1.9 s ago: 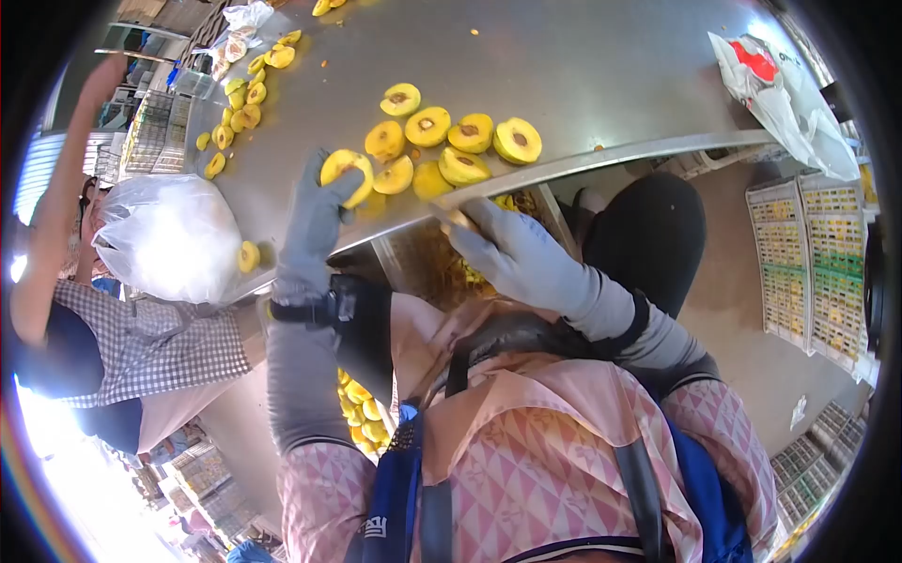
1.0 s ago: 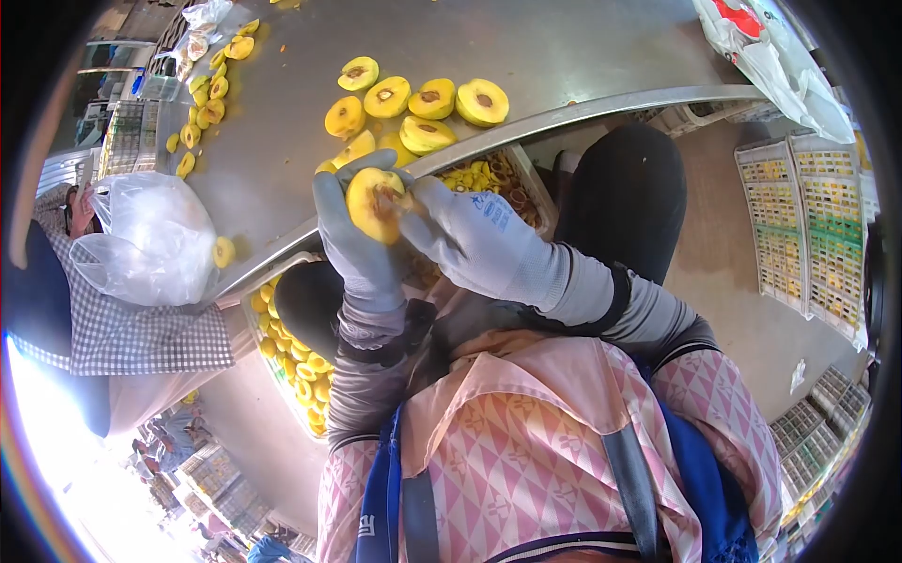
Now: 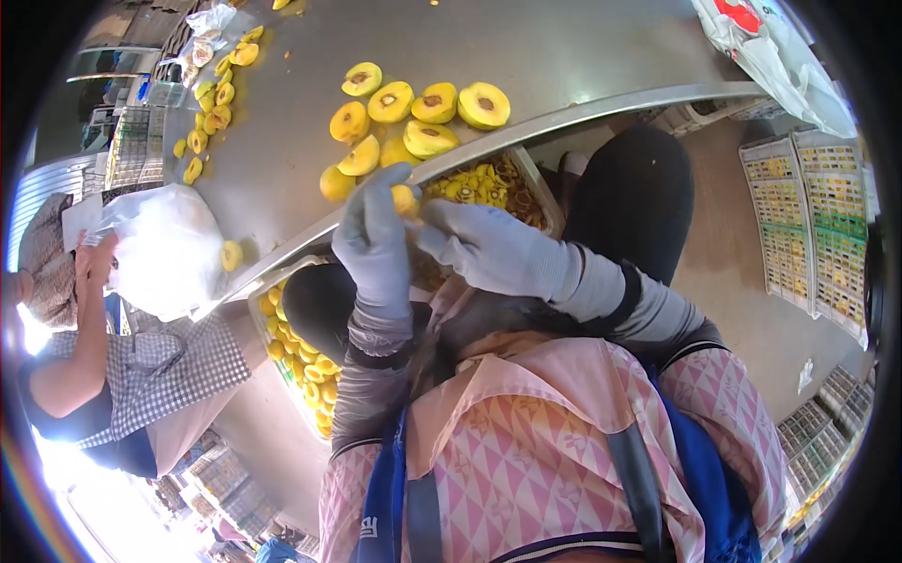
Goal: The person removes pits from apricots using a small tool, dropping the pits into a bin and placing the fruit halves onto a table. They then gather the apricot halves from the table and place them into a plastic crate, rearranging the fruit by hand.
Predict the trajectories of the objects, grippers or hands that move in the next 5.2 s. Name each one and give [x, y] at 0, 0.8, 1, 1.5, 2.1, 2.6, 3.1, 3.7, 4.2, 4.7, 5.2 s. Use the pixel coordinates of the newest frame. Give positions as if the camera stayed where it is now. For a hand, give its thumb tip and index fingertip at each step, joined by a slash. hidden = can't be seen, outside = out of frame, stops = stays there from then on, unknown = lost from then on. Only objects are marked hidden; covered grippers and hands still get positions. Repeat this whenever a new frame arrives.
small pitting knife with wooden handle: [420, 229] [442, 251] [440, 238] [441, 238] [450, 236] [460, 186] [439, 203] [430, 278] [423, 231] [426, 232] [428, 241]
yellow apricot half: [402, 201] [357, 247] [291, 310] hidden hidden hidden hidden hidden hidden hidden hidden
greenish-yellow apricot half: [362, 79] [362, 79] [362, 79] [362, 79] [362, 79] [360, 78] [393, 212] [383, 227] [396, 221] [404, 222] [413, 225]
left hand: [377, 189]/[396, 172] [308, 225]/[366, 205] [248, 303]/[289, 276] [269, 363]/[279, 360] [341, 91]/[332, 80] [365, 83]/[354, 65] [375, 192]/[362, 161] [315, 196]/[395, 188] [383, 204]/[388, 200] [352, 202]/[411, 189] [377, 201]/[413, 203]
right hand: [422, 236]/[422, 225] [429, 242]/[429, 250] [445, 250]/[448, 226] [440, 252]/[447, 236] [452, 250]/[460, 228] [456, 209]/[461, 181] [417, 219]/[423, 194] [425, 297]/[427, 275] [432, 261]/[433, 230] [436, 269]/[440, 234] [444, 274]/[446, 234]

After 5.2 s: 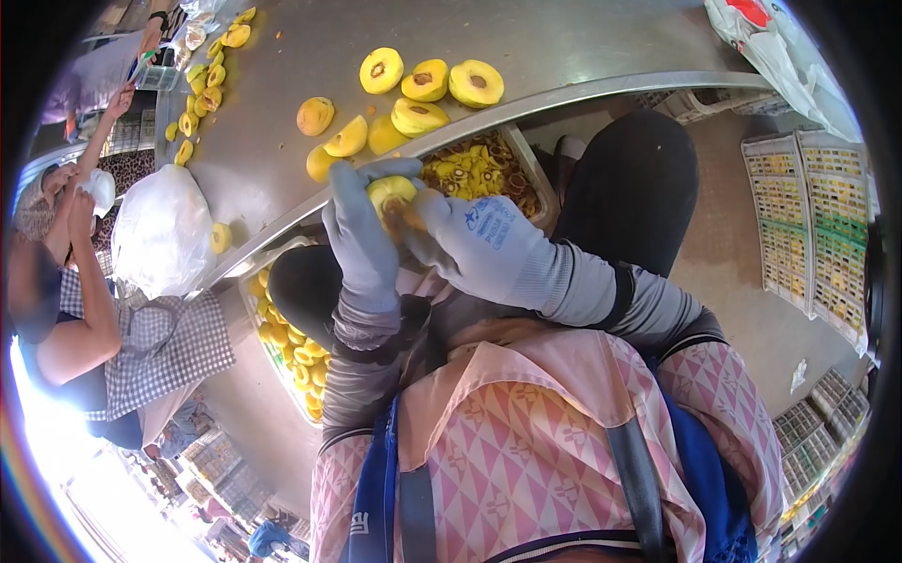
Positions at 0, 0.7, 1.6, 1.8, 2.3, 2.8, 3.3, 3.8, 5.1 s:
small pitting knife with wooden handle: [407, 215] [406, 214] [406, 206] [402, 212] [408, 218] [414, 223] [433, 230] [439, 214] [427, 158]
greenish-yellow apricot half: [392, 198] [390, 195] [391, 194] [395, 192] [399, 189] [305, 262] hidden hidden hidden
pale yellow apricot half: [381, 70] [381, 70] [381, 70] [381, 70] [381, 70] [381, 70] [381, 70] [381, 70] [379, 152]
left hand: [354, 172]/[394, 176] [333, 168]/[400, 163] [349, 156]/[408, 158] [360, 160]/[402, 159] [385, 170]/[403, 158] [253, 250]/[298, 222] [288, 346]/[290, 342] [332, 93]/[327, 70] [385, 169]/[361, 106]
right hand: [424, 250]/[426, 209] [420, 248]/[420, 215] [413, 228]/[413, 231] [409, 236]/[414, 227] [403, 218]/[406, 213] [429, 236]/[432, 212] [439, 246]/[445, 227] [436, 233]/[449, 213] [418, 175]/[407, 165]

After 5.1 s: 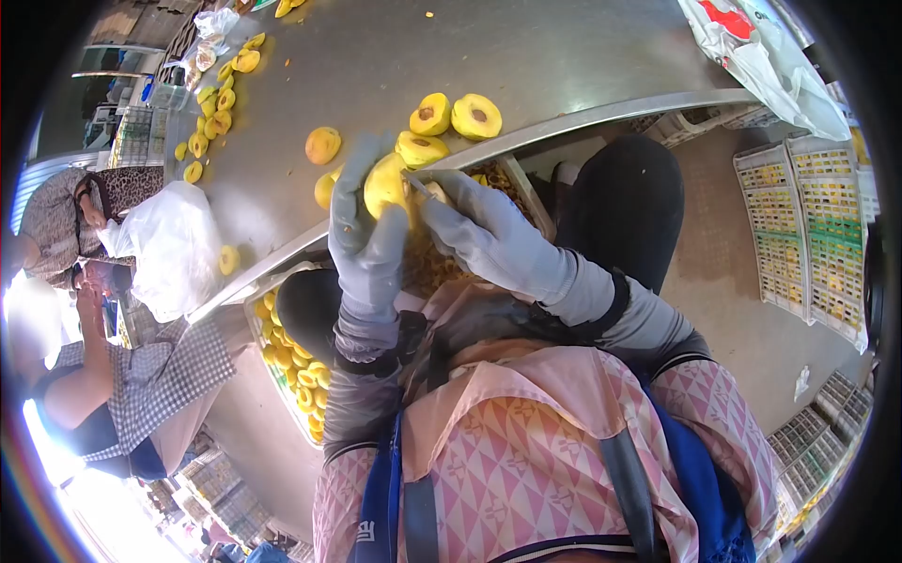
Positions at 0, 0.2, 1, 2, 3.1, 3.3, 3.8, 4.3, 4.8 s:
small pitting knife with wooden handle: [433, 193] [438, 188] [472, 165] [424, 207] [412, 224] [413, 229] [413, 246] [415, 249] [418, 253]
pale yellow apricot half: [389, 187] [386, 174] [404, 108] [370, 134] stops
golden yellow apricot half: [430, 114] [430, 114] hidden [362, 240] [386, 230] [389, 231] [395, 237] [402, 231] [408, 229]
left hand: [395, 204]/[372, 145] [403, 194]/[377, 140] [421, 113]/[412, 94] [376, 239]/[358, 217] [384, 211]/[375, 208] [392, 216]/[373, 210] [364, 215]/[387, 201] [359, 203]/[403, 203] [380, 208]/[405, 199]
right hand: [426, 210]/[414, 199] [430, 205]/[415, 189] [464, 184]/[454, 176] [412, 233]/[399, 209] [417, 252]/[410, 207] [418, 258]/[416, 218] [420, 270]/[428, 251] [421, 275]/[423, 258] [415, 274]/[422, 277]

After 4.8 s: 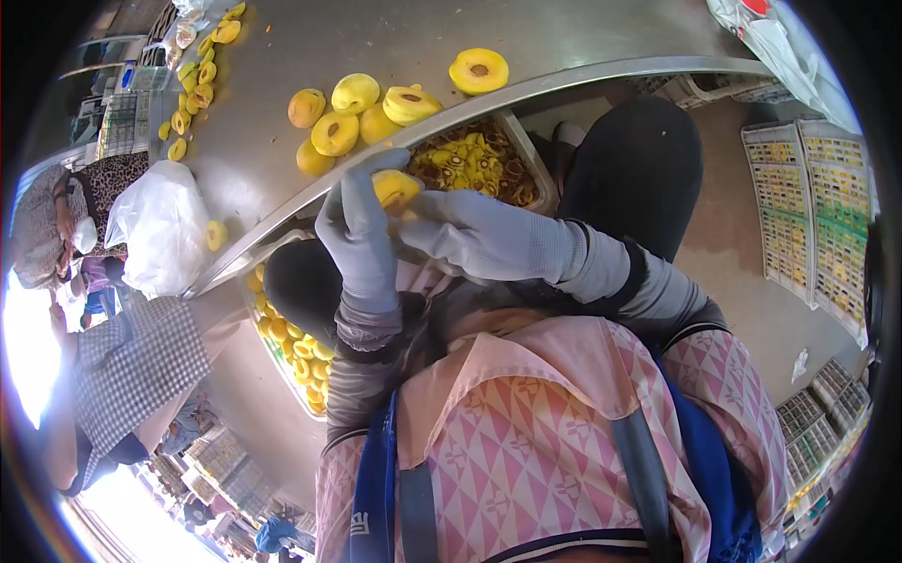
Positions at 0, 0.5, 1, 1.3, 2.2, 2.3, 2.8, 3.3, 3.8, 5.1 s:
small pitting knife with wooden handle: [407, 217] [429, 232] [442, 221] [438, 230] [431, 223] [433, 218] [437, 203] [449, 190] [442, 187] [481, 175]
pale yellow apricot half: [355, 94] [355, 94] [355, 94] [355, 94] [355, 94] [355, 94] [355, 94] [307, 49] [317, 60] [402, 119]
golden yellow apricot half: [395, 191] [403, 184] [245, 343] hidden hidden hidden hidden hidden hidden hidden
left hand: [362, 168]/[391, 158] [369, 167]/[397, 152] [218, 343]/[233, 321] [301, 362]/[308, 363] [333, 351]/[319, 346] [322, 353]/[312, 350] [370, 113]/[357, 96] [303, 97]/[294, 61] [318, 64]/[313, 37] [358, 127]/[396, 98]
right hand: [404, 241]/[412, 243] [419, 209]/[408, 232] [445, 236]/[446, 215] [436, 244]/[448, 228] [431, 238]/[443, 218] [429, 235]/[442, 213] [433, 223]/[443, 198] [451, 211]/[461, 185] [444, 209]/[448, 185] [444, 102]/[434, 153]

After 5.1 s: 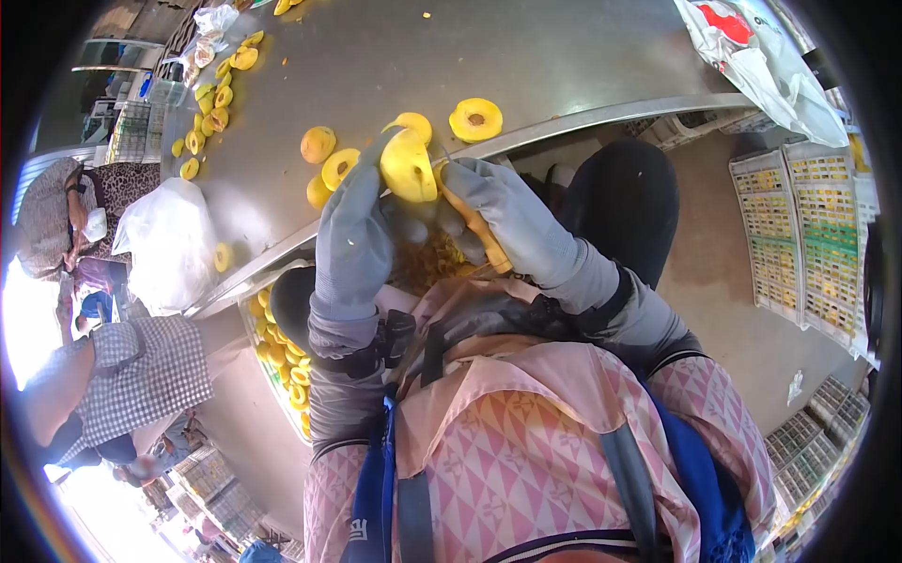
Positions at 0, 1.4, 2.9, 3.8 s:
small pitting knife with wooden handle: [474, 221] [422, 214] [472, 276] [422, 296]
pale yellow apricot half: [407, 166] [396, 201] [415, 216] [377, 255]
left hand: [371, 174]/[403, 148] [381, 180]/[397, 170] [411, 204]/[422, 182] [318, 239]/[366, 221]
right hand: [444, 158]/[435, 200] [427, 250]/[431, 218] [433, 251]/[437, 267] [413, 284]/[412, 298]

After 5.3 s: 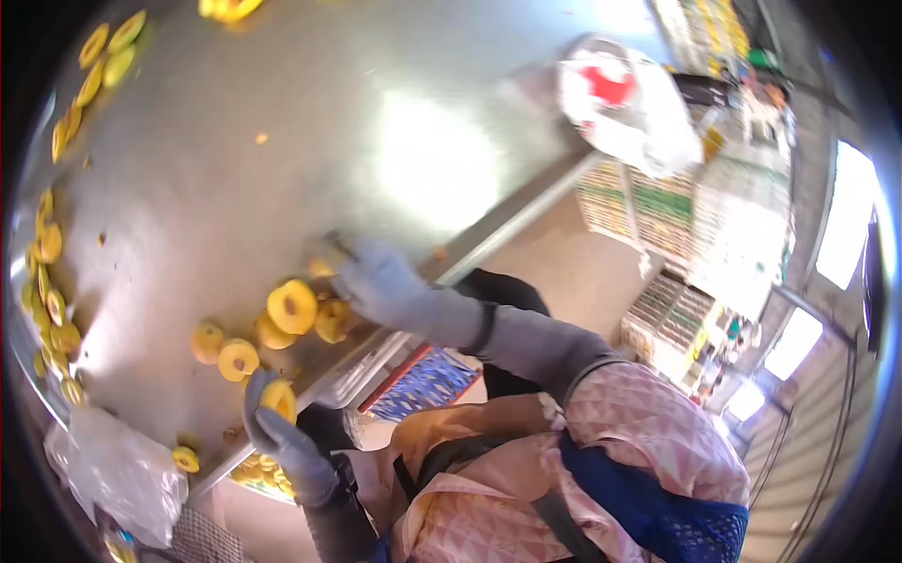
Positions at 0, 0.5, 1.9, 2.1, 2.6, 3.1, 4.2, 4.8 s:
small pitting knife with wooden handle: [330, 262] [348, 277] [348, 277] [348, 277] [348, 277] [348, 277] hidden hidden
pale yellow apricot half: [278, 403] hidden outside outside outside outside hidden hidden
empty white plastic crate: hidden hidden [568, 461] [484, 494] [382, 537] [322, 508] stops
left hand: [256, 406]/[257, 377] [315, 532]/[313, 511] outside/[465, 562] outside outside outside [311, 511]/[308, 502] [261, 477]/[242, 479]
right hand: [341, 292]/[323, 255] [583, 383]/[583, 356] outside outside outside outside [264, 491]/[258, 492] [240, 456]/[222, 458]

